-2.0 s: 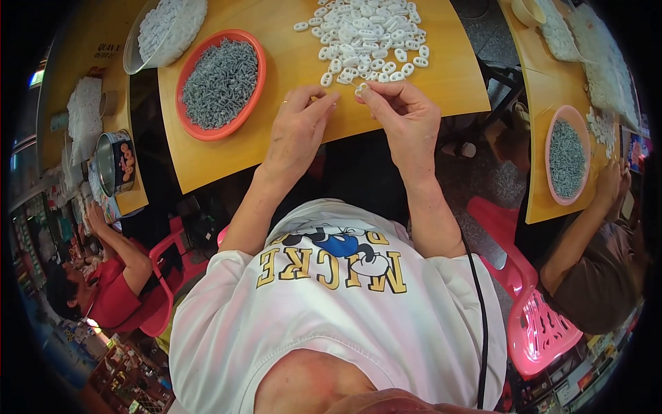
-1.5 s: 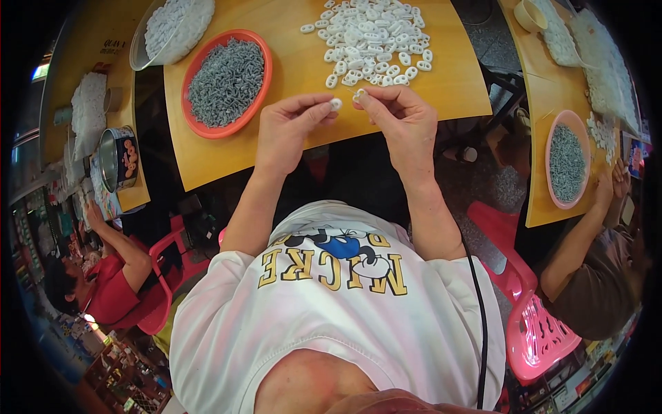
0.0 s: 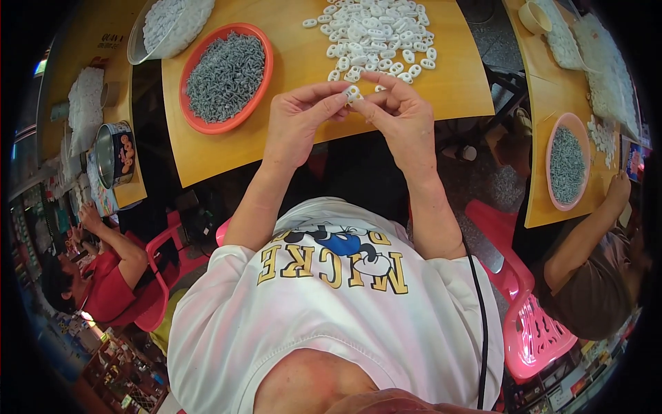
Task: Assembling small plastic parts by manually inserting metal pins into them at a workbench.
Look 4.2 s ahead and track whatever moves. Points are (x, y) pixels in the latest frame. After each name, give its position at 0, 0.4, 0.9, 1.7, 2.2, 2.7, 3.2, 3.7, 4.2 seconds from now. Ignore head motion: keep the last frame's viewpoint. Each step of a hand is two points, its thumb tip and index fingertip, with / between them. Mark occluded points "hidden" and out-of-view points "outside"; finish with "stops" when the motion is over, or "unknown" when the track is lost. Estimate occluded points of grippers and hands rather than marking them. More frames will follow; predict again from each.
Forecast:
white two-hole plastic part: (356, 96) (355, 101) (354, 103) (348, 102) (346, 102) (346, 101) (290, 71) hidden hidden
white oval plastic shell: (351, 92) (350, 96) (345, 103) (341, 101) (344, 100) (345, 102) (290, 71) hidden hidden
left hand: (341, 98)/(345, 85) (340, 103)/(344, 88) (343, 118)/(344, 93) (337, 115)/(339, 92) (341, 114)/(342, 92) (340, 110)/(341, 93) (280, 72)/(280, 60) (300, 70)/(297, 55) (350, 83)/(351, 73)
right hand: (360, 102)/(361, 85) (356, 110)/(355, 83) (356, 115)/(351, 89) (353, 114)/(348, 87) (354, 112)/(350, 89) (355, 110)/(351, 89) (373, 100)/(375, 68) (432, 75)/(427, 63) (417, 77)/(412, 65)

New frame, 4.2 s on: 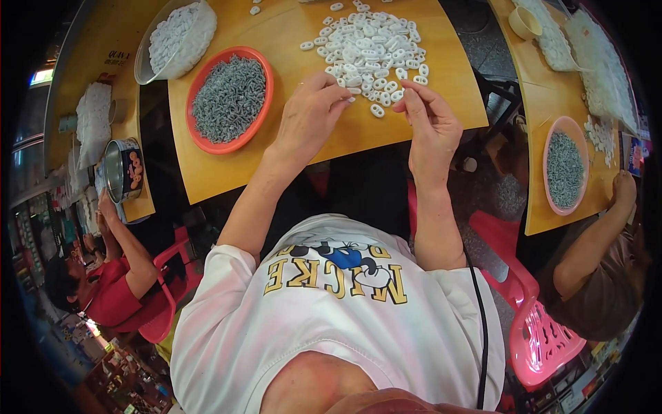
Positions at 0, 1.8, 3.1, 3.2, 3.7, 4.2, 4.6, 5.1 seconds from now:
left hand: (347, 104)/(347, 94) (250, 120)/(251, 115) (211, 113)/(211, 109) (207, 114)/(206, 111) (211, 108)/(213, 97) (216, 109)/(217, 98) (221, 114)/(222, 103) (226, 115)/(225, 106)
right hand: (409, 95)/(404, 83) (368, 120)/(364, 109) unknown

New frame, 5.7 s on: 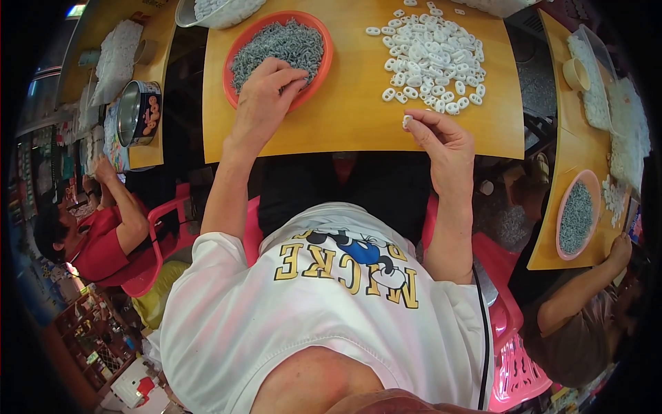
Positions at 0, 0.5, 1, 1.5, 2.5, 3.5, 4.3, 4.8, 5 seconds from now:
white two-hole plastic part: (408, 122) (406, 122) (406, 122) (406, 122) (406, 122) (396, 126) stops
small grey metal pin: hidden hidden hidden hidden (286, 84) (390, 125) stops
left hand: (300, 82)/(302, 73) (281, 72)/(283, 65) (288, 74)/(294, 68) (285, 77)/(289, 69) (280, 89)/(281, 80) (380, 126)/(386, 111) stops

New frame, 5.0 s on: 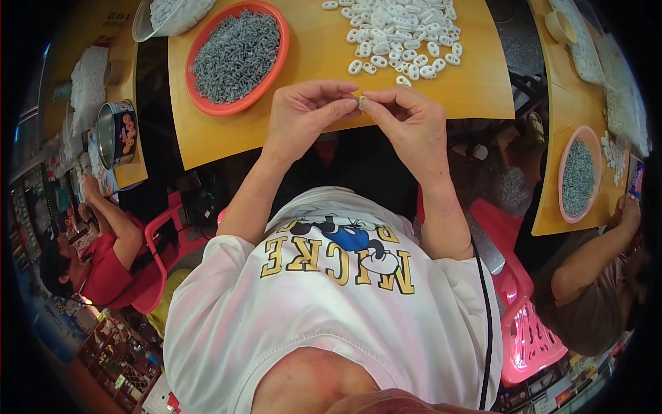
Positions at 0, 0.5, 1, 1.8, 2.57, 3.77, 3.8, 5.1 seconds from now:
white two-hole plastic part: (362, 101) (364, 92) (371, 92) (395, 77) (383, 83) (374, 89) (374, 89) (366, 97)
white oval plastic shell: (355, 67) (355, 67) (355, 67) (352, 64) (349, 73) (362, 81) (362, 81) (361, 90)
small grey metal pin: (358, 101) (359, 93) (369, 93) hidden hidden hidden hidden hidden
left hand: (349, 103)/(354, 86) (347, 92)/(353, 75) (355, 90)/(363, 86) (349, 71)/(345, 58) (341, 79)/(346, 68) (348, 86)/(359, 72) (349, 86)/(359, 72) (350, 97)/(356, 81)
right hand: (369, 105)/(367, 96) (371, 96)/(370, 87) (377, 96)/(377, 87) (402, 83)/(402, 71) (389, 90)/(389, 78) (381, 96)/(381, 82) (381, 96)/(381, 82) (370, 106)/(368, 79)

